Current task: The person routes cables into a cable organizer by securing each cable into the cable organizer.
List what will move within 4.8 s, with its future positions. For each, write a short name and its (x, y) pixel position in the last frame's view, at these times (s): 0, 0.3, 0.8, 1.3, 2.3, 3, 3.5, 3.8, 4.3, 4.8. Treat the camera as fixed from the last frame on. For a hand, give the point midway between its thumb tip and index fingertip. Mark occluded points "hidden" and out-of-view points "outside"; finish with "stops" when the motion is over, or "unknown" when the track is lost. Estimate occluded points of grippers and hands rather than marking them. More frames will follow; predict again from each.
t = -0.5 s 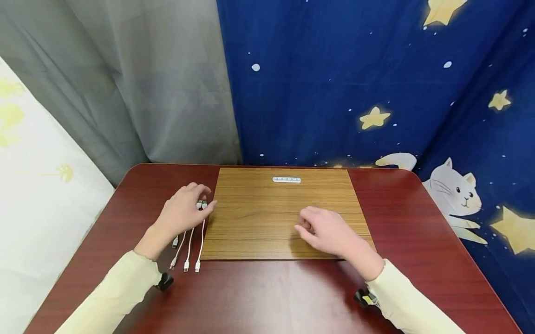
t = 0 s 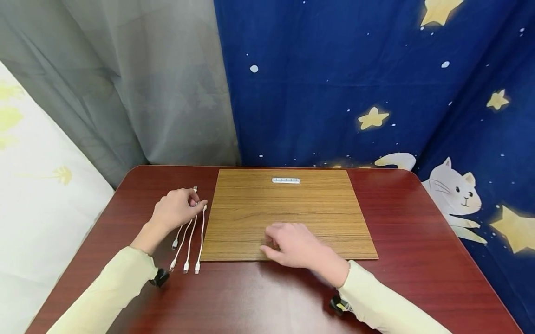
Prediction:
right hand: (262, 248) (242, 261) (211, 272) (195, 272) (192, 279) (192, 273) stops

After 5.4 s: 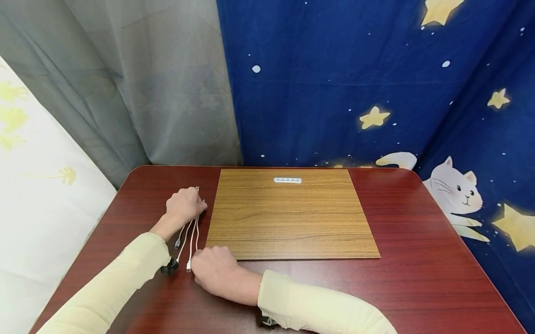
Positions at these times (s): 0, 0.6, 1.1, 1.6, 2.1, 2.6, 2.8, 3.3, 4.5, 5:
white USB cable: (198, 232) (200, 228) (202, 224) (203, 221) (207, 217) (213, 212) (215, 210) (221, 208) (235, 208) (241, 206)
left hand: (194, 206) (194, 200) (192, 196) (194, 191) (197, 184) (203, 180) (204, 179) (209, 178) (225, 178) (232, 175)
right hand: (197, 272) (202, 268) (208, 263) (213, 259) (217, 254) (221, 251) (225, 249) (231, 247) (245, 244) (249, 243)

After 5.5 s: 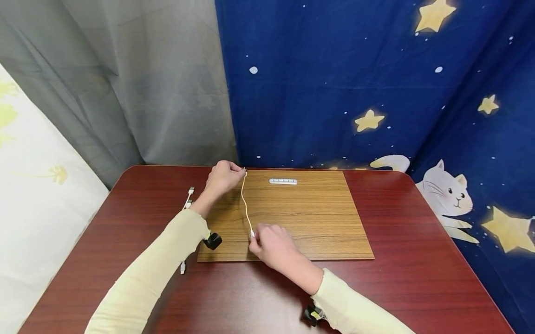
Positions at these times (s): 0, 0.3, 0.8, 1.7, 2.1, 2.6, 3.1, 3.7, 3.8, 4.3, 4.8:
white USB cable: (246, 205) (249, 204) (256, 203) (268, 201) (271, 202) (275, 201) stops
left hand: (238, 174) (244, 173) (251, 173) (260, 173) (262, 174) (265, 175) (266, 175) stops
right hand: (250, 243) (254, 241) (260, 240) (268, 236) (272, 234) (276, 231) stops

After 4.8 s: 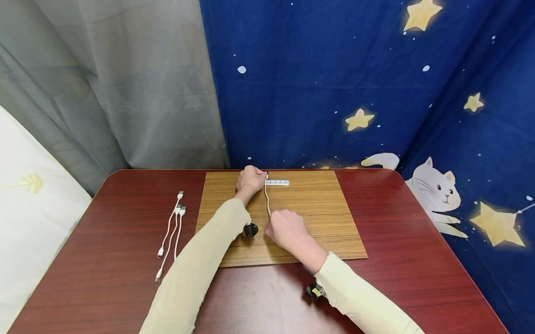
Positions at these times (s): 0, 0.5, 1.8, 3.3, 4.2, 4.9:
left hand: (261, 175) (259, 177) (252, 173) (213, 186) (185, 197) (175, 206)
right hand: (269, 230) (269, 231) (262, 228) (239, 237) (228, 241) (209, 250)

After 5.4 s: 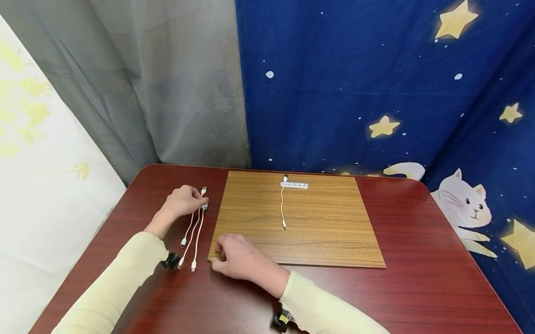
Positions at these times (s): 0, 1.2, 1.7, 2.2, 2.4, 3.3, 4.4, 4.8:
white USB cable: (198, 236) (198, 236) (198, 236) (195, 229) (194, 229) (194, 226) (195, 224) (198, 225)
right hand: (212, 259) (193, 268) (189, 269) (188, 268) (192, 268) (193, 269) (198, 263) (202, 260)

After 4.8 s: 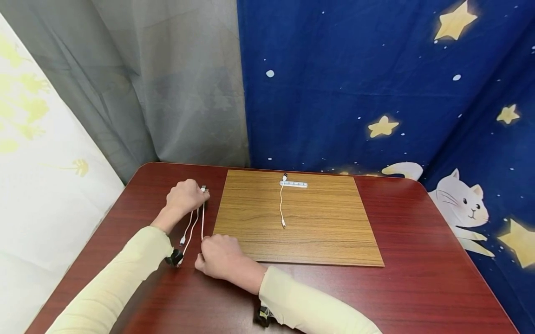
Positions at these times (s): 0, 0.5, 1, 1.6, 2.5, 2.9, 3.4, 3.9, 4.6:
white USB cable: (203, 223) (206, 221) (208, 220) (211, 219) (217, 217) (218, 216) (220, 216) (222, 214) (227, 212)
left hand: (195, 198) (197, 197) (200, 195) (202, 194) (207, 192) (207, 192) (209, 191) (213, 188) (216, 186)
right hand: (201, 259) (206, 260) (209, 257) (212, 256) (219, 253) (221, 253) (223, 253) (225, 251) (230, 249)

